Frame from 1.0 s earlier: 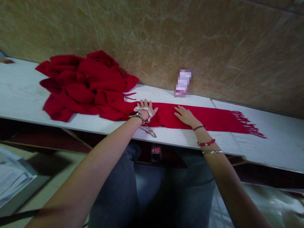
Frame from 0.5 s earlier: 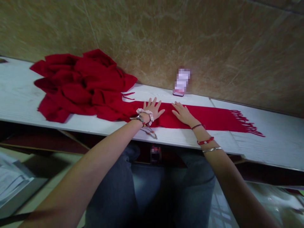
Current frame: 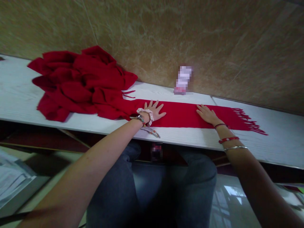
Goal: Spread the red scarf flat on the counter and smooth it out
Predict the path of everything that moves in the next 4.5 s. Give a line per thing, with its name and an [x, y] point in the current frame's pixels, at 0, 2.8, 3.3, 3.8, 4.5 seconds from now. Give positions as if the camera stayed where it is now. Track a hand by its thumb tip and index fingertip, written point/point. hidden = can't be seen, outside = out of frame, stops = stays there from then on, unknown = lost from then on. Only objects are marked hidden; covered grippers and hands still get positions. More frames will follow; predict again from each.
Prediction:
red fringed scarf: [169, 114] [173, 114] [183, 109] [166, 108] [167, 110]
right hand: [198, 111]/[197, 106] [212, 122]/[207, 120] [243, 105]/[238, 95] [227, 126]/[218, 120] [225, 123]/[215, 118]

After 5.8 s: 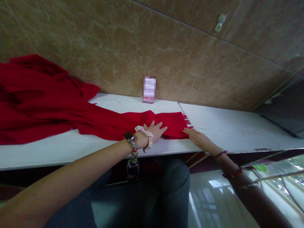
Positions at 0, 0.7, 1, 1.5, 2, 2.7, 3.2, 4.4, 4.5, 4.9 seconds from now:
red fringed scarf: [126, 123] [129, 123] [130, 123] [127, 127] [141, 125] [133, 122] [148, 120] [134, 123] [134, 123] [126, 124]
right hand: [189, 136]/[181, 132] [175, 119]/[172, 114] [175, 121]/[174, 116] [169, 120]/[169, 115] [178, 120]/[177, 115] [181, 118]/[180, 114] [169, 122]/[167, 117] [148, 126]/[145, 119] [142, 127]/[139, 120] [143, 131]/[140, 123]

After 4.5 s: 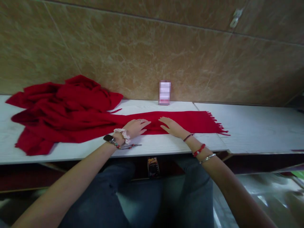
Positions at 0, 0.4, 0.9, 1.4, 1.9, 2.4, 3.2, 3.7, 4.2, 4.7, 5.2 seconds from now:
left hand: [146, 129]/[151, 122] [137, 125]/[141, 123] [135, 123]/[141, 119] [147, 130]/[149, 126] [147, 127]/[151, 125] [146, 131]/[150, 131] [145, 134]/[149, 134] [147, 134]/[149, 136] [153, 127]/[154, 125] [157, 131]/[155, 121] [161, 132]/[159, 121]
right hand: [161, 126]/[158, 121] [163, 130]/[160, 123] [168, 126]/[159, 122] [162, 127]/[161, 127] [162, 128]/[161, 129] [164, 131]/[161, 132] [164, 132]/[162, 134] [165, 129]/[163, 131] [164, 132]/[161, 125] [166, 127]/[165, 119] [164, 132]/[164, 122]

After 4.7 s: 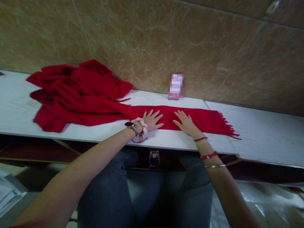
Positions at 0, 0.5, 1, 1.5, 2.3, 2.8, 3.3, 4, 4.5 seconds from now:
left hand: [163, 124]/[162, 115] [167, 126]/[167, 115] [167, 125]/[166, 115] [167, 127]/[171, 121] [166, 121]/[164, 113] [164, 120]/[158, 111] stops
right hand: [173, 122]/[173, 114] [171, 127]/[172, 117] [172, 125]/[173, 116] [186, 125]/[183, 120] [170, 115]/[170, 108] [170, 113]/[170, 107] [178, 113]/[177, 108] [163, 112]/[160, 108] [182, 111]/[182, 107]

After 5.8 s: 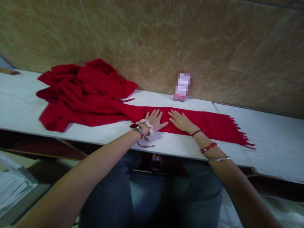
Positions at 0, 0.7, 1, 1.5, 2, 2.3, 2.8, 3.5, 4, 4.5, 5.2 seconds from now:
red fringed scarf: [170, 122] [170, 122] [170, 122] [162, 120] [160, 120] [159, 120] [158, 120] [159, 121] [159, 121] [158, 121] [156, 118]
right hand: [171, 119]/[168, 113] [169, 122]/[167, 114] [168, 124]/[166, 114] [167, 126]/[164, 118] [168, 126]/[165, 118] [168, 125]/[165, 118] [169, 125]/[165, 118] [169, 125]/[166, 118] [169, 125]/[165, 118] [170, 125]/[165, 118] [166, 127]/[162, 120]

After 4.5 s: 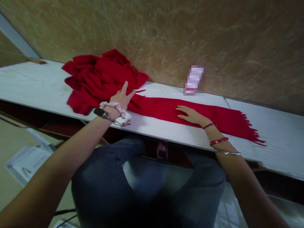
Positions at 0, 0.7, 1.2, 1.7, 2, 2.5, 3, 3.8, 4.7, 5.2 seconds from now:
red fringed scarf: [169, 110] [167, 108] [166, 106] [166, 106] [166, 106] [166, 105] [166, 105] [166, 105] [166, 105] [162, 108]
right hand: [178, 116]/[174, 109] [174, 118]/[170, 111] [148, 120]/[144, 115] [151, 118]/[146, 110] [151, 118]/[147, 113] [152, 117]/[148, 115] [153, 117]/[149, 117] [156, 115]/[152, 116] [157, 115]/[155, 117] [160, 117]/[157, 109]

